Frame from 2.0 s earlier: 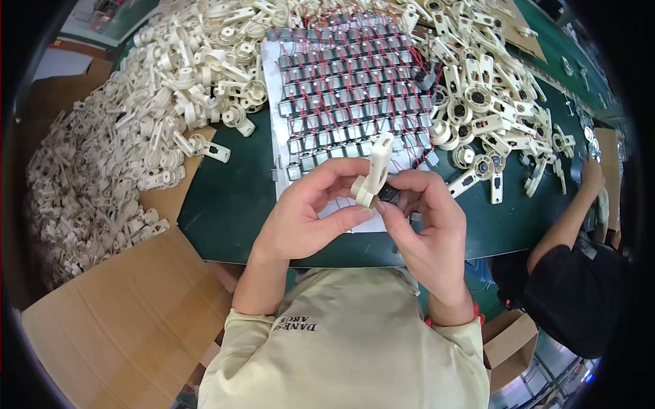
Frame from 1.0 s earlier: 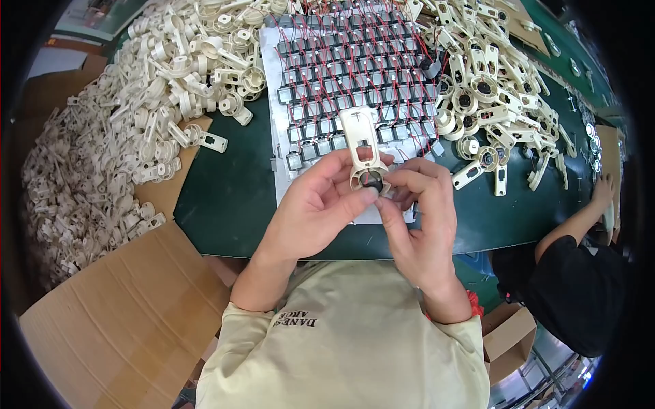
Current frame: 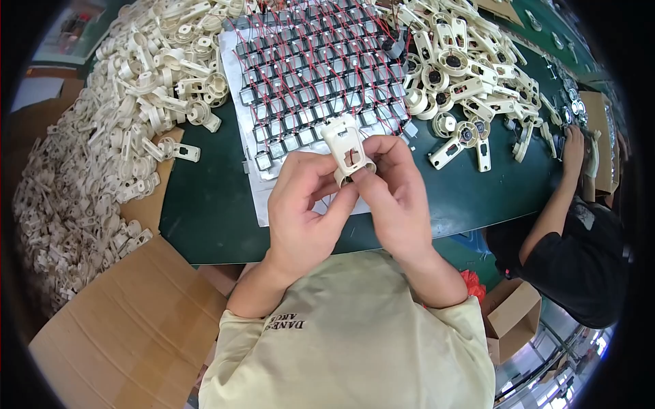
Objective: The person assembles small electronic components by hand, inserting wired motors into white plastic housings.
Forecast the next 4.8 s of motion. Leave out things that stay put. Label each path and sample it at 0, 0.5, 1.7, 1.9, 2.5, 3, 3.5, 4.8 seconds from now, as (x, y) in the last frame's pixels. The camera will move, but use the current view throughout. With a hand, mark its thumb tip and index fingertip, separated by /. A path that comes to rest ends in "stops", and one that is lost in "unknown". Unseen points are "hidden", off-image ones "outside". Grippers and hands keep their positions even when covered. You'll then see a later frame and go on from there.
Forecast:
white plastic housing: hidden hidden hidden hidden (256, 139) (295, 147) (349, 176) (329, 160)
small wired motor with black cap: hidden hidden (403, 191) (405, 191) (372, 232) (355, 215) (361, 196) (346, 190)
white plastic housing: (180, 150) (180, 150) (195, 150) (202, 141) (200, 155) stops
left hand: (352, 188)/(345, 162) (351, 188)/(346, 159) (203, 156)/(193, 140) (207, 149)/(195, 134) (234, 153)/(269, 127) (265, 161)/(302, 140) (333, 202)/(335, 162) (340, 200)/(340, 165)
right hand: (354, 171)/(360, 149) (362, 174)/(360, 146) (407, 198)/(415, 180) (403, 201)/(411, 182) (370, 248)/(374, 215) (351, 235)/(352, 201) (354, 207)/(358, 179) (360, 193)/(364, 167)

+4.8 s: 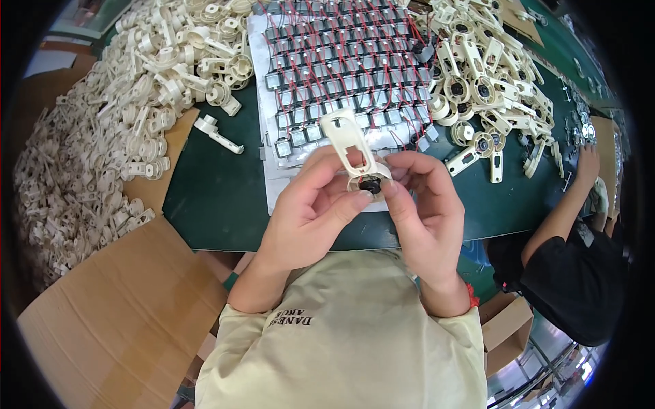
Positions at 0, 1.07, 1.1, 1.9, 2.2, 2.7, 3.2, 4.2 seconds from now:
white plastic housing: (218, 135) (218, 135) (218, 135) (206, 129) (255, 125) (326, 134) (366, 158) (357, 152)
small wired motor with black cap: hidden hidden hidden (430, 200) (464, 217) (373, 234) (388, 199) (366, 182)
left hand: (362, 194)/(366, 159) (374, 201)/(362, 174) (375, 201)/(361, 175) (213, 139)/(210, 128) (254, 146)/(277, 114) (309, 165)/(336, 129) (356, 198)/(364, 151) (362, 195)/(363, 153)
right hand: (383, 189)/(390, 163) (374, 194)/(379, 166) (373, 194)/(380, 166) (430, 205)/(443, 191) (461, 227)/(471, 198) (378, 243)/(385, 217) (386, 217)/(387, 185) (371, 202)/(385, 181)

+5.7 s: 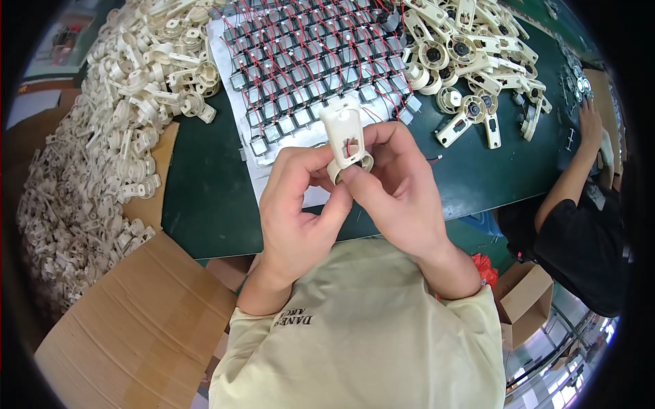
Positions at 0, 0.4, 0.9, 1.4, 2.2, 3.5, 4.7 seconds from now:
white plastic housing: hidden hidden hidden hidden hidden (278, 122) (290, 132)
small wired motor with black cap: hidden hidden hidden hidden hidden (337, 194) (351, 186)
left hand: (347, 181)/(336, 152) (343, 185)/(336, 152) (363, 188)/(341, 162) (174, 117)/(174, 106) (221, 135)/(202, 109) (230, 142)/(256, 112) (303, 174)/(289, 139)
right hand: (349, 168)/(356, 146) (355, 173)/(353, 146) (357, 176)/(361, 148) (479, 123)/(480, 100) (418, 137)/(415, 103) (339, 206)/(335, 182) (347, 194)/(340, 173)

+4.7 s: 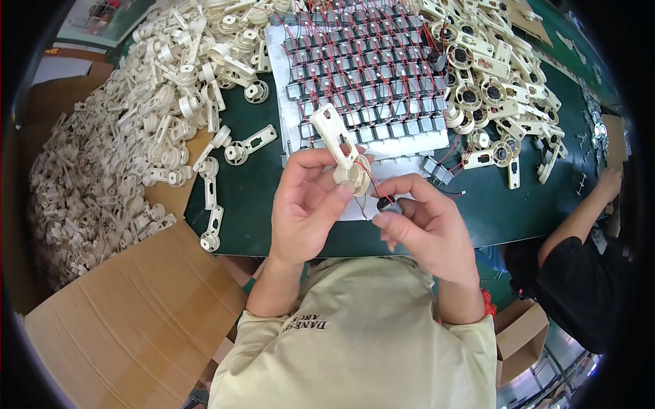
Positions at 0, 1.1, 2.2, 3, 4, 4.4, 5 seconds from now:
white plastic housing: (342, 149) (382, 159) (376, 161) (382, 169) (389, 167) (376, 154) (395, 151)
small wired motor with black cap: (388, 207) (401, 202) (381, 191) (386, 195) (384, 194) (378, 184) (399, 181)
left hand: (348, 189)/(340, 155) (361, 193)/(375, 150) (380, 202)/(384, 161) (375, 204)/(375, 158) (375, 203)/(378, 163) (364, 190)/(365, 159) (363, 190)/(354, 158)
right hand: (383, 213)/(379, 193) (386, 215)/(409, 188) (394, 211)/(404, 184) (386, 189)/(389, 167) (385, 185)/(386, 163) (381, 196)/(386, 163) (409, 180)/(412, 155)

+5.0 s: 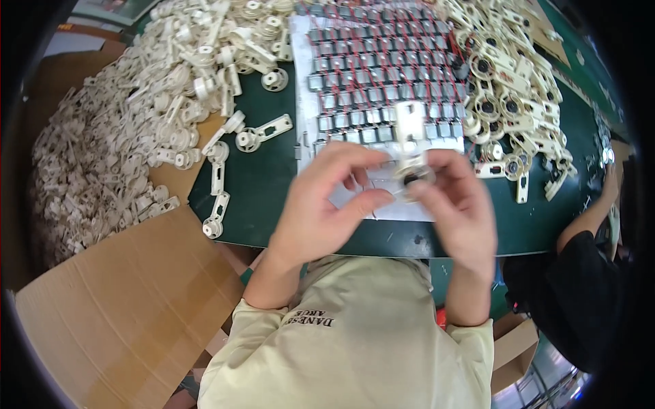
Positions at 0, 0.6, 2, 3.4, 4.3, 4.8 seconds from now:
white plastic housing: (263, 133) (254, 123) (374, 128) (406, 157) (385, 162) (391, 163)
small wired motor with black cap: hidden hidden (399, 212) (413, 185) (396, 188) (392, 191)
left hand: (376, 186)/(370, 152) (259, 148)/(247, 128) (360, 164)/(370, 129) (390, 201)/(396, 158) (388, 200)/(390, 162) (388, 197)/(387, 168)
right hand: (423, 180)/(429, 155) (475, 195)/(474, 196) (404, 221)/(397, 195) (408, 198)/(419, 178) (399, 189)/(406, 166) (396, 185)/(402, 166)

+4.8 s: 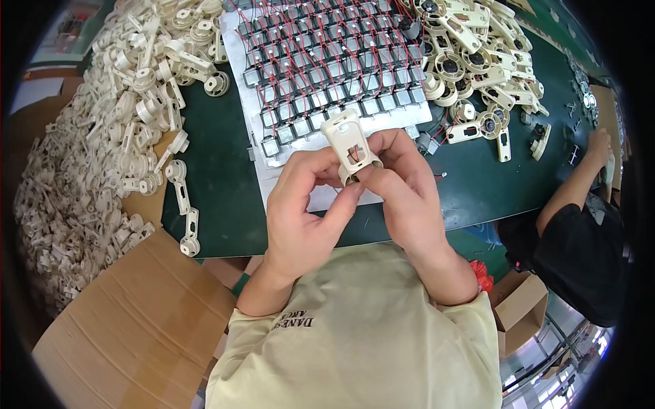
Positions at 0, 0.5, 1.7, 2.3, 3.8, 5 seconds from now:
white plastic housing: (190, 233) (190, 233) (287, 132) (384, 109) (364, 131) (354, 129)
small wired motor with black cap: hidden hidden (416, 163) (430, 177) (387, 161) (363, 162)
left hand: (354, 186)/(346, 154) (350, 192)/(329, 174) (290, 171)/(290, 126) (369, 154)/(374, 112) (373, 186)/(360, 134) (356, 180)/(347, 139)
right hand: (360, 172)/(363, 149) (345, 183)/(346, 158) (422, 159)/(417, 155) (396, 167)/(405, 163) (387, 179)/(387, 152) (378, 165)/(378, 139)

